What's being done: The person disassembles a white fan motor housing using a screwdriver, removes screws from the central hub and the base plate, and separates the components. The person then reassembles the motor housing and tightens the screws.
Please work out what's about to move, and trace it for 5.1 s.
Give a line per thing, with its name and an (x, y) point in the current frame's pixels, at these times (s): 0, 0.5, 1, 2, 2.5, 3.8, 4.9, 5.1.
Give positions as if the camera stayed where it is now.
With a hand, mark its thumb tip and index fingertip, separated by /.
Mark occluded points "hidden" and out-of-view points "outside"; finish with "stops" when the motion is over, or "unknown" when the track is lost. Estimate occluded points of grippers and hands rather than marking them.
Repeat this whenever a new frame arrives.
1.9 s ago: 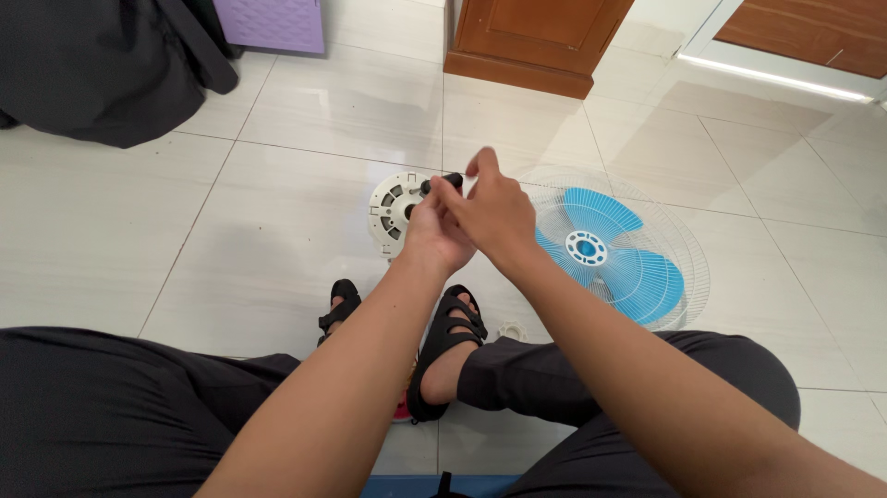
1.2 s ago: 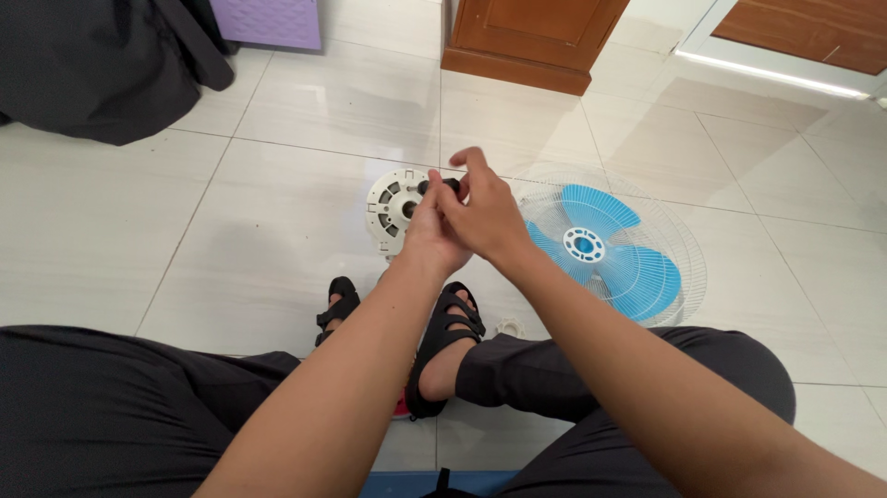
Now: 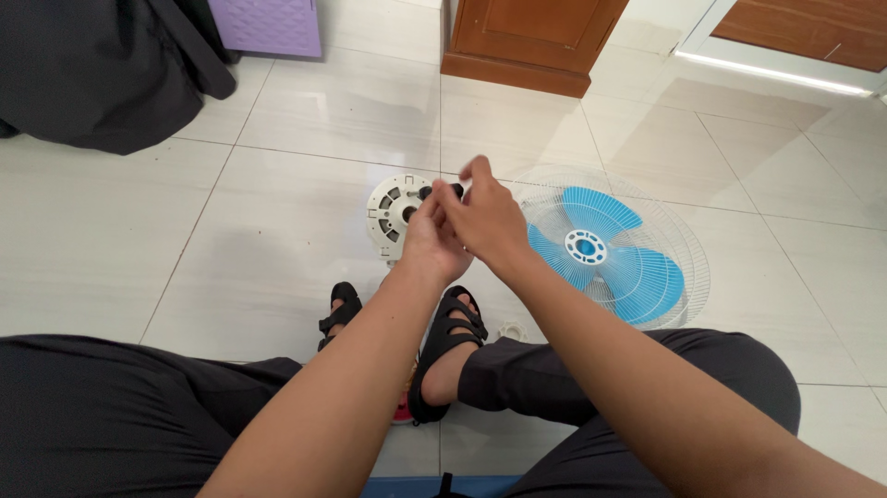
white fan body with black base plate: (394, 239) (394, 239) (394, 239) (402, 268) (398, 259) (411, 382) (409, 460) (417, 459)
black-handled screwdriver: (438, 192) (429, 193) (445, 202) (476, 287) (476, 317) hidden hidden hidden
left hand: (434, 182)/(456, 188) (434, 182)/(455, 190) (445, 197)/(455, 213) (426, 289)/(382, 276) (414, 272)/(389, 258) (355, 307)/(398, 303) (435, 323)/(456, 339) (438, 334)/(458, 347)
right hand: (440, 182)/(465, 189) (440, 181)/(464, 188) (468, 194)/(468, 220) (469, 291)/(458, 292) (468, 298)/(460, 299) (487, 307)/(473, 293) (443, 380)/(437, 317) (441, 394)/(426, 332)

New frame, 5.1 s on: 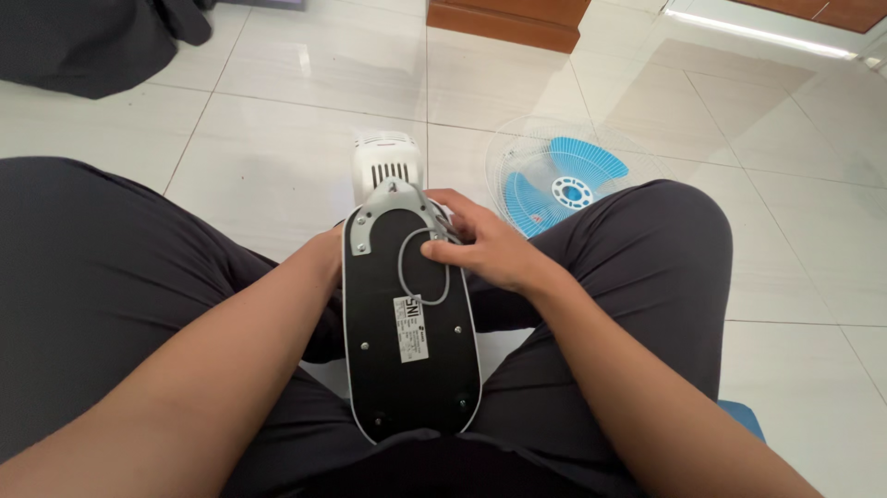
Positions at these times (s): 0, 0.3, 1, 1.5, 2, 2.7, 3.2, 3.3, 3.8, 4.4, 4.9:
white fan body with black base plate: (405, 284) (408, 290) (410, 286) (418, 283) (419, 282) (421, 282) (402, 280) (423, 279) (408, 290) stops
black-handled screwdriver: hidden hidden (477, 279) hidden hidden hidden hidden hidden (471, 323) stops
left hand: (425, 214)/(443, 228) (427, 204)/(442, 226) (421, 195)/(444, 223) (407, 195)/(421, 215) (406, 188)/(423, 210) (399, 195)/(422, 220) (412, 188)/(438, 211) (413, 186)/(440, 208) (402, 199)/(428, 221) (402, 199)/(430, 219) (371, 198)/(399, 214)
right hand: (427, 250)/(414, 204) (445, 233)/(432, 205) (445, 228)/(442, 242) (460, 223)/(449, 233) (431, 248)/(427, 246) (441, 208)/(433, 204) (473, 207)/(442, 217) (484, 225)/(448, 232) (431, 278)/(430, 249) (420, 283)/(419, 257) (423, 286)/(420, 259)

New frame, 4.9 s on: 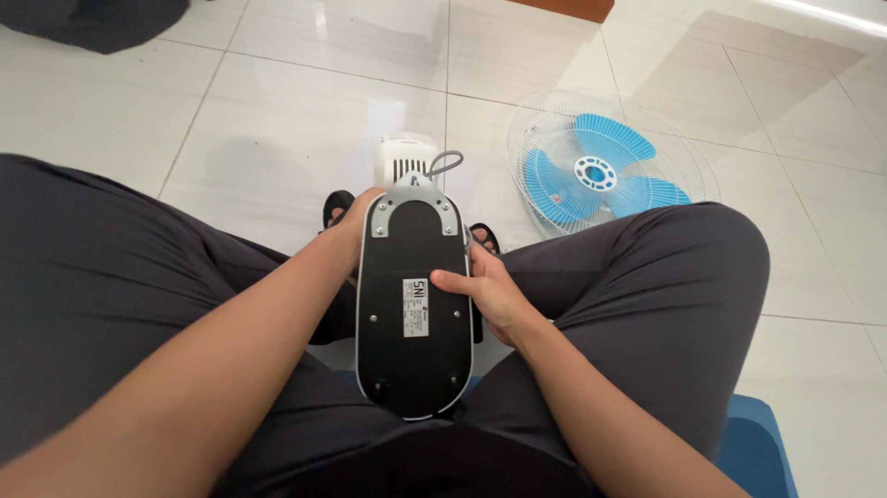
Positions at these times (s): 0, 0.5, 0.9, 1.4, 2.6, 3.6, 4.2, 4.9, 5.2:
white fan body with black base plate: (413, 279) (418, 291) (418, 302) (421, 302) (417, 271) stops
black-handled screwdriver: (477, 318) (485, 326) (491, 319) (514, 301) (478, 277) (502, 347) (499, 348) (478, 278) (479, 276)
left hand: (384, 178)/(412, 195) (390, 200)/(393, 205) (394, 209)/(399, 210) (395, 213)/(395, 217) (424, 208)/(413, 196) (423, 196)/(412, 190) stops
right hand: (433, 275)/(432, 245) (435, 280)/(435, 252) (470, 264)/(458, 272) (503, 280)/(488, 271) (471, 269)/(456, 260) (498, 339)/(482, 336) (493, 343)/(479, 339) (467, 272)/(465, 260) (473, 271)/(461, 262)

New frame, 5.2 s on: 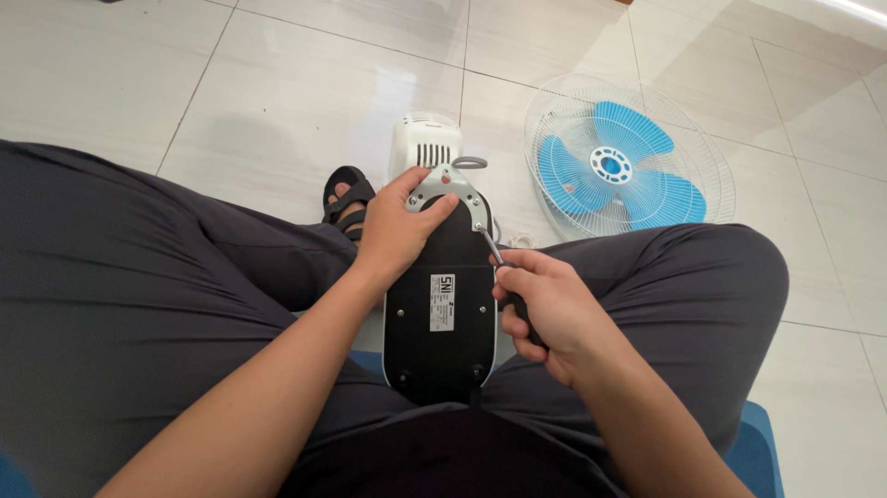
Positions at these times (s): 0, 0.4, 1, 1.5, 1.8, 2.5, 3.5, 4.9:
black-handled screwdriver: (507, 282) (509, 281) (530, 249) (508, 239) (496, 236) hidden (507, 236) (507, 233)
left hand: (454, 198)/(443, 183) (456, 200)/(444, 185) (459, 202)/(448, 182) (459, 203)/(454, 193) (458, 202)/(456, 192) (489, 237)/(488, 222) (489, 235)/(474, 213) (487, 203)/(500, 231)
right hand: (503, 278)/(488, 265) (505, 271)/(489, 268) (522, 239)/(514, 255) (521, 243)/(524, 260) (523, 250)/(538, 256) (488, 231)/(533, 257) (515, 252)/(528, 235) (498, 250)/(530, 230)

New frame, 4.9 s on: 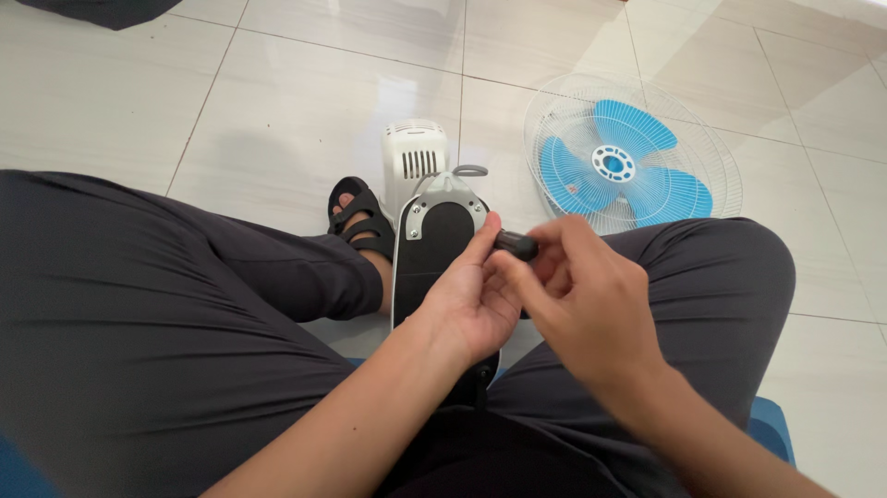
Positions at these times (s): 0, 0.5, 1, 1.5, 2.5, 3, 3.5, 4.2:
white fan body with black base plate: (435, 267) (432, 267) (433, 265) (438, 267) (445, 282) stops
black-handled screwdriver: (511, 243) (517, 245) (518, 250) (534, 250) (517, 254) stops
left hand: (489, 213)/(504, 240) (493, 215)/(521, 247) (491, 228)/(517, 249) (502, 232)/(527, 263) (446, 208)/(435, 206) (441, 205)/(431, 203) stops
right hand: (504, 262)/(535, 241) (519, 265)/(529, 235) (515, 270)/(531, 238) (530, 257)/(538, 245) (523, 268)/(548, 267) (533, 268)/(520, 256) (535, 259)/(522, 258) (532, 267)/(518, 251)

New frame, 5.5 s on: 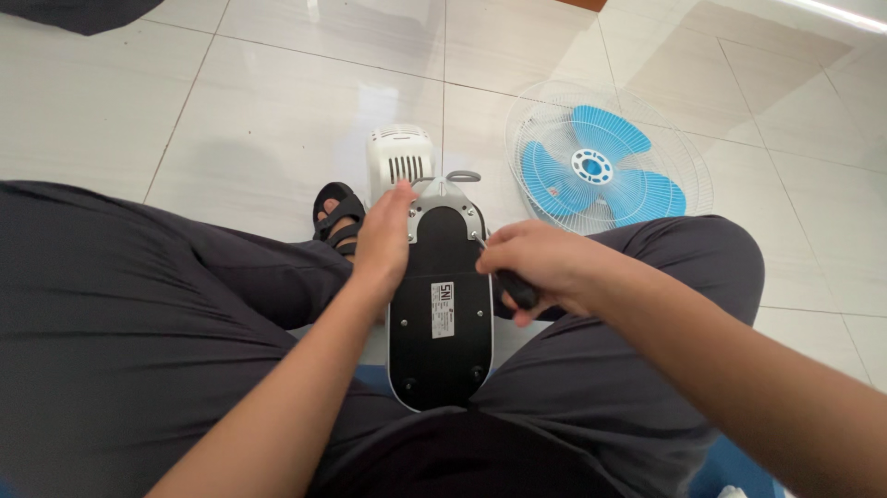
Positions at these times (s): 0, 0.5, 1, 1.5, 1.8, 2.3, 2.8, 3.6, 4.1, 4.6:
white fan body with black base plate: (438, 274) (438, 264) (434, 263) (427, 259) (430, 261) (429, 260) (441, 261) (434, 266) (433, 270) (431, 281)
black-handled screwdriver: (510, 281) (503, 269) (494, 269) (492, 267) (495, 269) (493, 270) (500, 271) (505, 287) (506, 287) (509, 254)
left hand: (400, 186)/(416, 201) (452, 144)/(387, 105) (447, 150)/(390, 113) (440, 135)/(380, 100) (443, 134)/(382, 96) (447, 139)/(392, 104) (459, 143)/(405, 101) (449, 189)/(434, 192) (449, 191)/(433, 183) (454, 203)/(425, 212)
right hand: (485, 267)/(487, 267) (473, 272)/(483, 257) (467, 272)/(488, 268) (466, 272)/(485, 267) (468, 274)/(487, 266) (470, 275)/(489, 270) (476, 274)/(494, 273) (494, 298)/(485, 281) (496, 287)/(483, 280) (509, 261)/(515, 275)

